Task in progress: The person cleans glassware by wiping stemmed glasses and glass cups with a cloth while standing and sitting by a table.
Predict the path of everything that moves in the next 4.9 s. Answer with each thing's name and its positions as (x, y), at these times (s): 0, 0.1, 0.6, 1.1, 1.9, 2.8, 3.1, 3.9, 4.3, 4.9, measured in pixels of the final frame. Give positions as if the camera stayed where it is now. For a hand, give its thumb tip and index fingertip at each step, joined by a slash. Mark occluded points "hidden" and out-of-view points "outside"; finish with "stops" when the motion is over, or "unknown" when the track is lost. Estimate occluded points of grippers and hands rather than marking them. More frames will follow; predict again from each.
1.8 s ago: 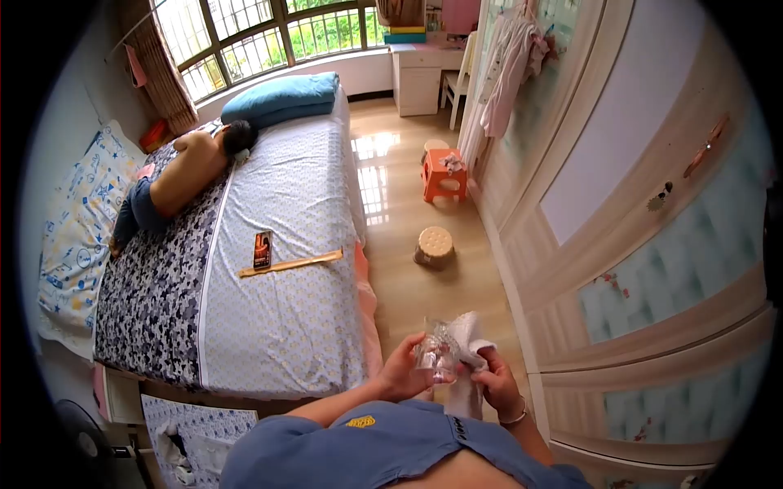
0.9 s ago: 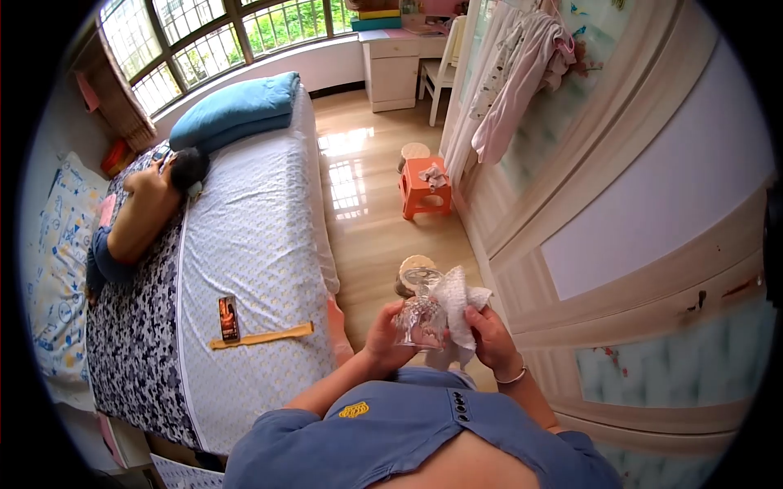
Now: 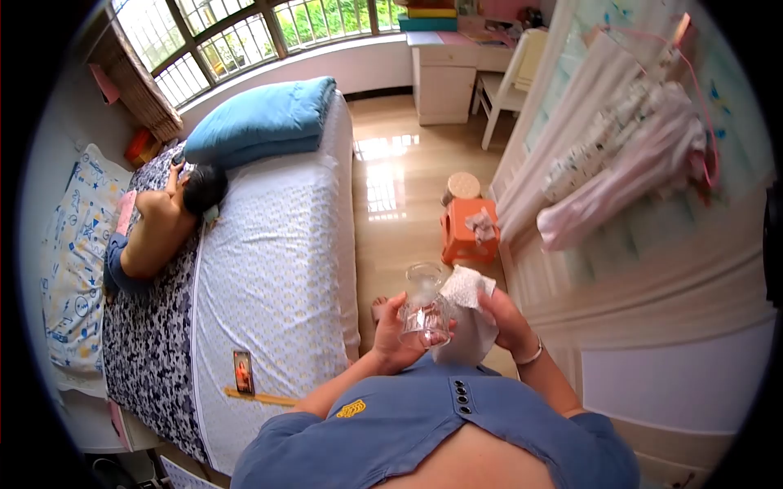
clear stemmed glass: (425, 312) (398, 274) (338, 160) (360, 80) (340, 25) (343, 3) (341, 3) outside outside outside
white cloth: (466, 313) (441, 272) (357, 167) (379, 90) (350, 31) (364, 16) (359, 15) (349, 15) (345, 3) (319, 4)
left hand: (399, 291)/(437, 298) (374, 253)/(411, 260) (328, 153)/(348, 153) (354, 75)/(368, 80) (333, 21)/(342, 23) outside/(347, 1) outside/(344, 0) outside outside outside
right hand: (477, 294)/(463, 285) (447, 298)/(441, 260) (366, 169)/(362, 165) (378, 81)/(386, 73) (347, 29)/(353, 26) (352, 18)/(349, 20) (349, 16)/(346, 19) (337, 18)/(335, 19) (341, 3)/(343, 3) (314, 5)/(312, 6)

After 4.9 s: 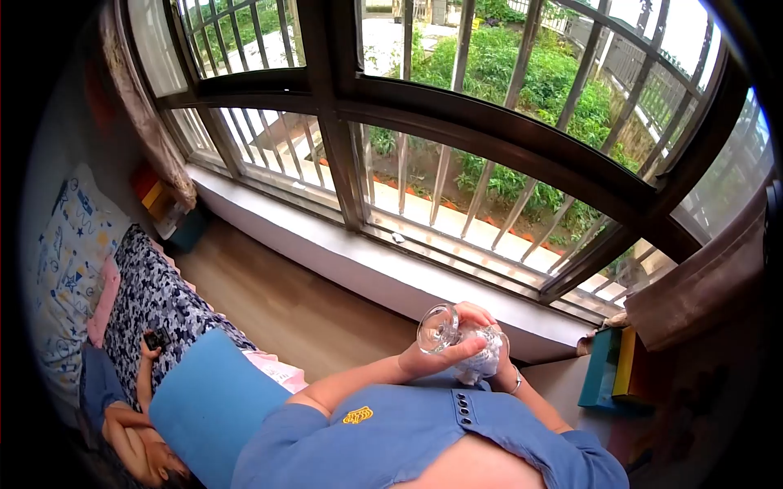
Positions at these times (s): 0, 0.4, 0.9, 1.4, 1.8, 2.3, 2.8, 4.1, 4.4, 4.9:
clear stemmed glass: (465, 344) (382, 308) (350, 324) (338, 358) (347, 363) (357, 328) (339, 316) (484, 325) (466, 314) (458, 322)
white cloth: (480, 358) (399, 324) (362, 338) (347, 366) (361, 374) (367, 337) (366, 333) (489, 329) (529, 278) (482, 316)
left hand: (481, 347)/(487, 329) (378, 295)/(394, 294) (347, 310)/(359, 313) (336, 337)/(349, 345) (342, 346)/(348, 342) (354, 306)/(359, 307) (329, 307)/(350, 294) (471, 353)/(489, 300) (467, 340)/(460, 297) (454, 343)/(466, 295)
right hand: (463, 332)/(457, 319) (392, 310)/(406, 319) (355, 329)/(367, 333) (353, 360)/(363, 360) (353, 360)/(361, 362) (372, 321)/(383, 325) (360, 320)/(367, 319) (495, 321)/(501, 312) (540, 291)/(553, 279) (478, 333)/(466, 311)

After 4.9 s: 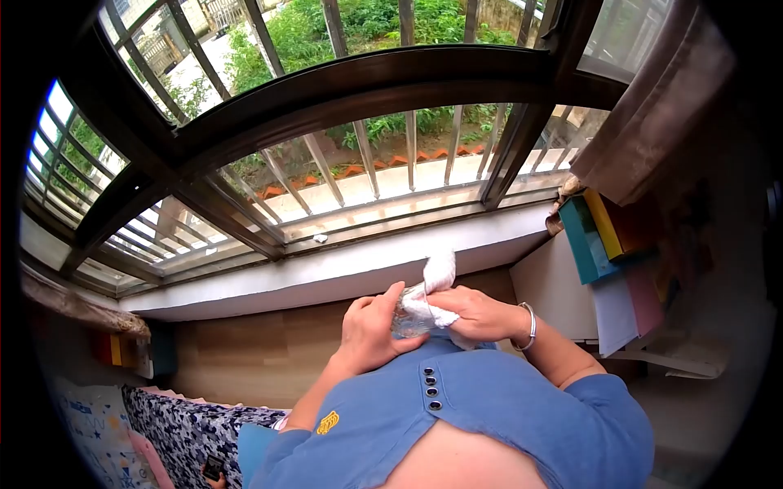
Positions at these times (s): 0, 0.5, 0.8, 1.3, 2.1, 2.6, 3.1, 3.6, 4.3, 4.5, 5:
clear stemmed glass: (414, 312) (421, 310) (408, 311) (401, 307) (405, 320) (387, 334) (405, 322) (406, 311) (406, 312) (406, 322) (399, 320)
white cloth: (432, 297) (439, 307) (440, 307) (479, 281) (412, 321) (404, 327) (417, 315) (423, 305) (421, 306) (417, 317) (416, 313)
left hand: (424, 332)/(404, 283) (429, 340)/(415, 287) (416, 339)/(411, 289) (405, 333)/(390, 293) (416, 340)/(395, 297) (381, 333)/(407, 320) (392, 329)/(410, 307) (412, 339)/(404, 287) (412, 342)/(398, 278) (404, 355)/(406, 298) (402, 350)/(398, 293)
right hand: (438, 316)/(413, 302) (443, 324)/(419, 309) (446, 330)/(439, 310) (490, 268)/(495, 256) (413, 352)/(402, 336) (409, 366)/(393, 338) (420, 353)/(402, 325) (420, 331)/(406, 308) (417, 324)/(404, 307) (425, 351)/(401, 321) (414, 334)/(402, 314)

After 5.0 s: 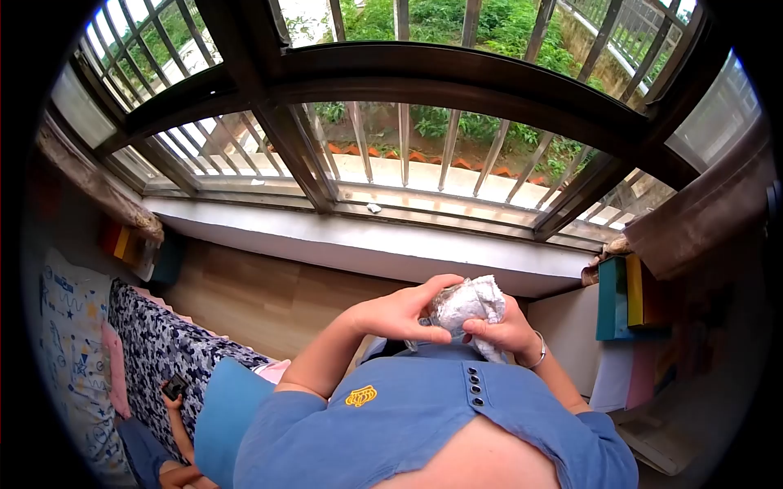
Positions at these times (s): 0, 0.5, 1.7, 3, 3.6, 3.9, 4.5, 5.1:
clear stemmed glass: (454, 308) (389, 333) (330, 261) (219, 234) (208, 232) (253, 232) (294, 234) (279, 231)
white cloth: (473, 307) (405, 328) (353, 273) (242, 252) (223, 246) (264, 246) (306, 250) (290, 250)
left hand: (449, 337)/(458, 283) (374, 334)/(422, 318) (325, 260)/(336, 238) (213, 259)/(237, 211) (193, 249)/(231, 209) (236, 236)/(273, 215) (280, 255)/(309, 212) (275, 263)/(296, 203)
right hand: (466, 326)/(459, 303) (403, 367)/(388, 328) (335, 297)/(336, 265) (238, 255)/(245, 244) (211, 270)/(215, 240) (246, 272)/(247, 239) (288, 273)/(290, 245) (273, 278)/(274, 244)

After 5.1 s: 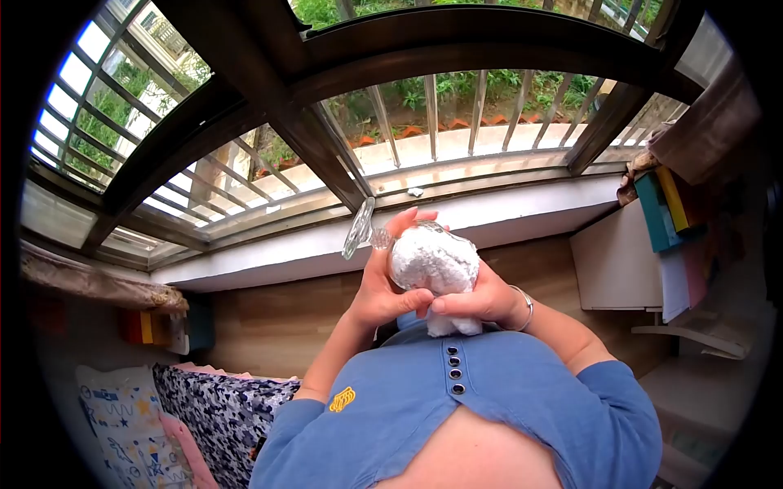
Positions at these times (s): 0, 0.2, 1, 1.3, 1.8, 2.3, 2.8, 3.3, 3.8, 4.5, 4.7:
clear stemmed glass: (414, 249) (408, 249) (373, 246) (370, 236) (424, 263) (438, 287) (447, 295) (455, 295) (445, 292) (453, 297) (458, 298)
white cloth: (437, 267) (427, 264) (404, 263) (465, 220) (455, 246) (467, 215) (455, 246) (489, 252) (440, 249) (476, 247) (493, 248)
left hand: (432, 290)/(413, 210) (426, 282)/(407, 215) (383, 273)/(361, 216) (400, 259)/(358, 214) (419, 277)/(418, 219) (439, 310)/(443, 255) (449, 322)/(464, 260) (452, 322)/(459, 271) (449, 307)/(455, 268) (454, 318)/(456, 272) (459, 323)/(462, 277)
right hand: (432, 308)/(408, 268) (415, 299)/(399, 270) (396, 296)/(384, 268) (475, 226)/(450, 231) (446, 249)/(426, 234) (477, 253)/(460, 229) (458, 230)/(440, 244) (500, 208)/(476, 223) (443, 266)/(444, 250) (484, 207)/(454, 227) (480, 218)/(460, 244)

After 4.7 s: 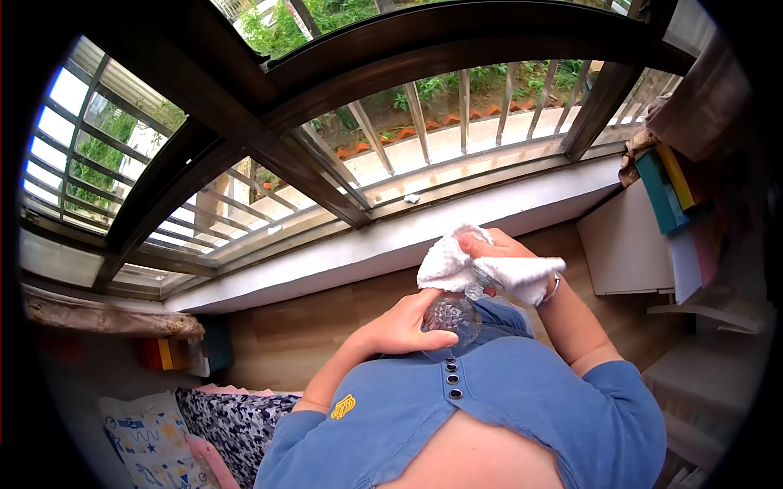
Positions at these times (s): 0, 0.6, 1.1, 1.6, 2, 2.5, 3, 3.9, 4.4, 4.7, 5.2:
clear stemmed glass: (451, 315) (443, 308) (380, 261) (396, 264) (396, 263) (410, 267) (451, 249) (532, 215) (505, 224) (473, 221) (438, 218)
white cloth: (480, 265) (497, 273) (444, 279) (425, 288) (419, 281) (432, 277) (468, 263) (556, 228) (518, 232) (487, 230) (452, 232)
left hand: (452, 343)/(455, 292) (441, 330)/(443, 279) (382, 270)/(383, 247) (405, 300)/(391, 243) (382, 273)/(406, 238) (399, 257)/(411, 236) (451, 241)/(459, 215) (552, 232)/(524, 188) (505, 218)/(496, 203) (469, 215)/(466, 202) (442, 219)/(429, 197)
right hand: (462, 236)/(446, 263) (494, 231)/(467, 240) (440, 294)/(432, 267) (421, 311)/(399, 284) (403, 318)/(388, 284) (417, 315)/(403, 283) (452, 297)/(440, 257) (556, 253)/(529, 227) (505, 260)/(495, 239) (476, 255)/(466, 237) (465, 259)/(440, 245)

